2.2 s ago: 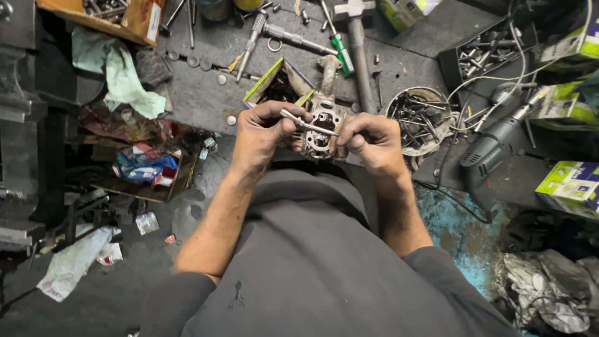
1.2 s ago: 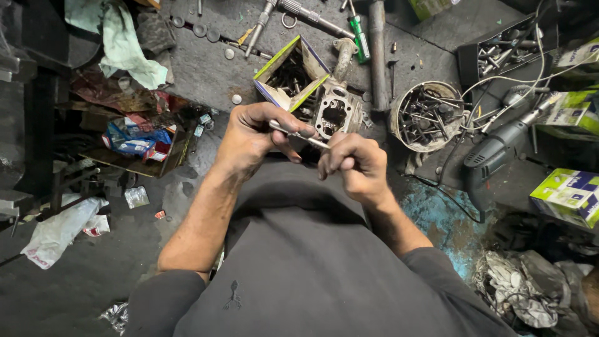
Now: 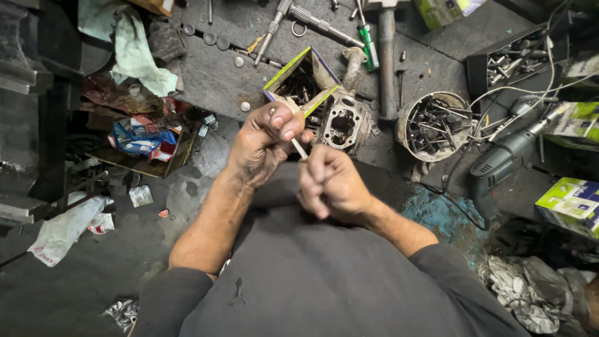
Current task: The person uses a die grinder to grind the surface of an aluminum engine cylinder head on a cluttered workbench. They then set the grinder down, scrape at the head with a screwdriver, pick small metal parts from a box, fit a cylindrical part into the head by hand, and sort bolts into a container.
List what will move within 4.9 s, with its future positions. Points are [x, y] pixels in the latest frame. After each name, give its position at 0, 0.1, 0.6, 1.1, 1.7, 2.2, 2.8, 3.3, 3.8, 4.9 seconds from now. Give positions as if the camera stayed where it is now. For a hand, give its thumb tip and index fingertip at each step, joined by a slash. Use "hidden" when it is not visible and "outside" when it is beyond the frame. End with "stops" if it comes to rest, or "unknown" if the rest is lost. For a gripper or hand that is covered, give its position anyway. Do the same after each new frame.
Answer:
steel engine valve: [303, 154] [301, 158] [305, 141] [307, 144] [312, 147] [306, 144] [309, 146] [326, 148] [334, 148] [334, 140]
cylindrical metal valve guide: [280, 123] [283, 124] [275, 116] [285, 124] [290, 128] [285, 124] [273, 111] [263, 100] [275, 112] [294, 118]
left hand: [287, 129]/[274, 128] [288, 129]/[275, 128] [278, 117]/[276, 116] [294, 144]/[279, 133] [297, 150]/[284, 139] [288, 146]/[276, 134] [192, 89]/[196, 89] [278, 114]/[268, 109] [318, 135]/[284, 121] [326, 138]/[295, 126]
right hand: [310, 178]/[314, 181] [309, 178]/[306, 184] [318, 159]/[307, 159] [321, 160]/[320, 166] [324, 162]/[322, 173] [318, 163]/[313, 168] [324, 176]/[317, 169] [341, 174]/[335, 176] [353, 161]/[352, 179] [340, 164]/[333, 158]

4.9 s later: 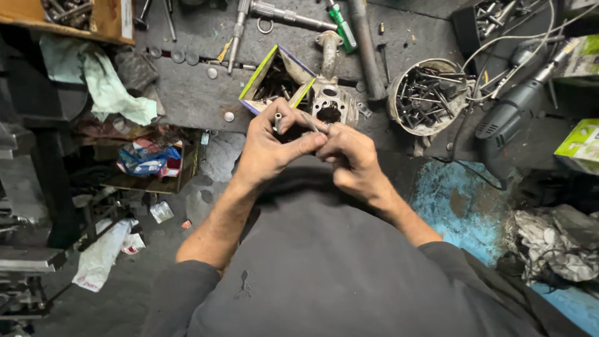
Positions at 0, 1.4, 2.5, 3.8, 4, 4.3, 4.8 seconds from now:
steel engine valve: [324, 134] [317, 130] [328, 126] [335, 132] [336, 136] [328, 131] [318, 141]
left hand: [314, 135]/[281, 129] [257, 85]/[260, 82] [272, 93]/[266, 93] [304, 114]/[307, 106] [309, 119]/[308, 113] [295, 106]/[311, 101] [310, 121]/[302, 130]
right hand: [334, 157]/[325, 153] [334, 143]/[328, 152] [345, 135]/[337, 142] [358, 145]/[352, 152] [356, 145]/[351, 155] [339, 151]/[334, 148] [325, 145]/[328, 162]

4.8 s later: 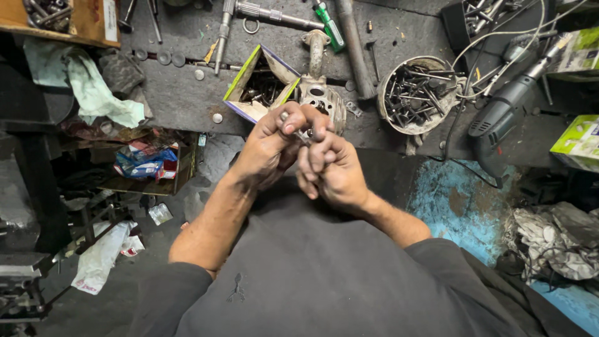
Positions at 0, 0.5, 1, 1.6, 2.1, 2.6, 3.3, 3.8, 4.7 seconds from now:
steel engine valve: [307, 141] [299, 141] [304, 144] [312, 147] [303, 140] [307, 141] [292, 128] [299, 127] [298, 130]
cylindrical metal valve guide: [292, 124] [290, 130] [303, 143] [303, 141] [286, 126] [291, 127] [276, 114] [288, 110] [285, 119]
left hand: [296, 121]/[289, 130] [295, 127]/[299, 140] [305, 152]/[305, 156] [312, 162]/[307, 162] [299, 137]/[295, 143] [286, 132]/[302, 131] [286, 119]/[284, 120] [282, 110]/[293, 82] [291, 128]/[286, 84]
right hand: [314, 146]/[317, 162] [310, 156]/[312, 162] [333, 163]/[338, 172] [315, 162]/[319, 169] [309, 163]/[308, 165] [314, 153]/[306, 156] [305, 135]/[309, 146] [309, 141]/[303, 144] [306, 148]/[305, 156]

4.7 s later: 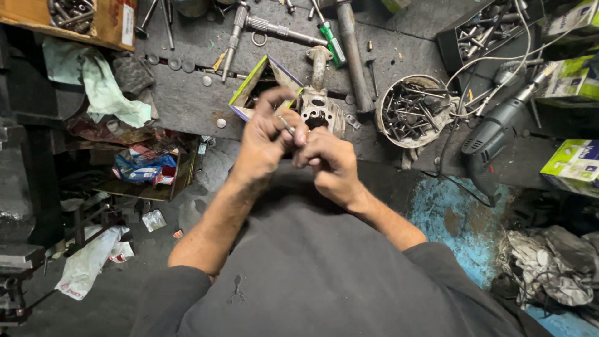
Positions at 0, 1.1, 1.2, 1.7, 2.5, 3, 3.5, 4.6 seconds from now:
steel engine valve: [299, 138] [316, 151] [316, 151] [321, 150] [319, 152] [319, 153] [313, 152] [314, 153]
cylindrical metal valve guide: [287, 126] [303, 140] [303, 141] [311, 141] [309, 141] [309, 143] [302, 143] [296, 143]
left hand: [292, 134]/[290, 93] [302, 151]/[292, 104] [304, 149]/[294, 105] [304, 146]/[319, 134] [307, 147]/[309, 129] [304, 146]/[305, 136] [303, 150]/[297, 139] [299, 154]/[292, 140]
right hand: [305, 155]/[304, 162] [337, 159]/[331, 149] [334, 160]/[329, 150] [339, 158]/[339, 150] [338, 162]/[335, 152] [338, 162]/[336, 153] [320, 160]/[328, 161] [325, 169]/[315, 151]

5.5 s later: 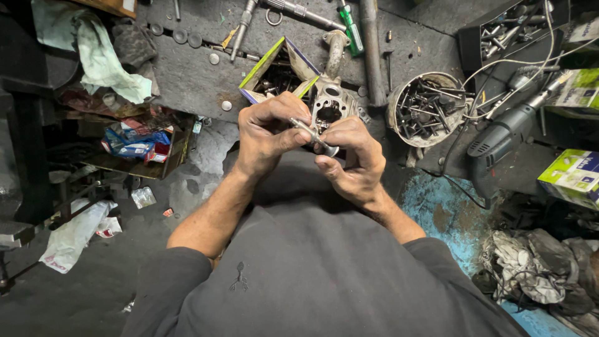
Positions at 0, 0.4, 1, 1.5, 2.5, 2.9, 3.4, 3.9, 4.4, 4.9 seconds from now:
steel engine valve: [321, 142] [330, 148] [331, 154] [330, 153] [327, 159] [328, 157] [327, 156] [322, 147] [333, 144] [335, 141]
cylindrical metal valve guide: [305, 129] [313, 137] [315, 141] [317, 141] [328, 141] [331, 141] [327, 143] [315, 136] [324, 138] [325, 137]
left hand: [308, 140]/[302, 125] [315, 145]/[309, 131] [318, 151]/[313, 135] [320, 154]/[318, 138] [325, 149]/[322, 141] [327, 147]/[327, 140] [321, 136]/[324, 137] [297, 110]/[311, 116] [289, 110]/[312, 113] [294, 120]/[314, 110]
right hand: [319, 162]/[326, 139] [337, 167]/[331, 144] [337, 175]/[332, 151] [334, 177]/[334, 150] [315, 188]/[337, 169] [316, 189]/[338, 171] [316, 184]/[335, 166] [325, 167]/[331, 152] [354, 152]/[342, 148] [350, 145]/[340, 138]

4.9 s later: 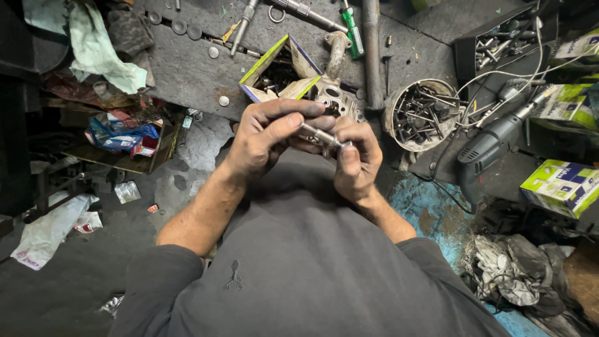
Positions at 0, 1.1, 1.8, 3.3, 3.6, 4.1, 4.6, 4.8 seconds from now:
steel engine valve: [333, 141] [317, 154] [289, 123] [250, 117] [243, 111] [314, 143] [359, 157] [366, 117]
cylindrical metal valve guide: [324, 137] [310, 154] [278, 106] [232, 85] [228, 76] [303, 107] [234, 105] [208, 104]
left hand: [294, 119]/[314, 110] [306, 146]/[305, 144] [270, 102]/[286, 111] [235, 114]/[226, 97] [234, 104]/[222, 86] [304, 135]/[295, 116] [40, 93]/[72, 95] [192, 99]/[209, 119]
right hand: [349, 147]/[339, 139] [325, 152]/[321, 143] [296, 130]/[288, 133] [248, 122]/[253, 112] [241, 117]/[252, 103] [317, 132]/[322, 166] [368, 146]/[354, 164] [379, 129]/[363, 145]

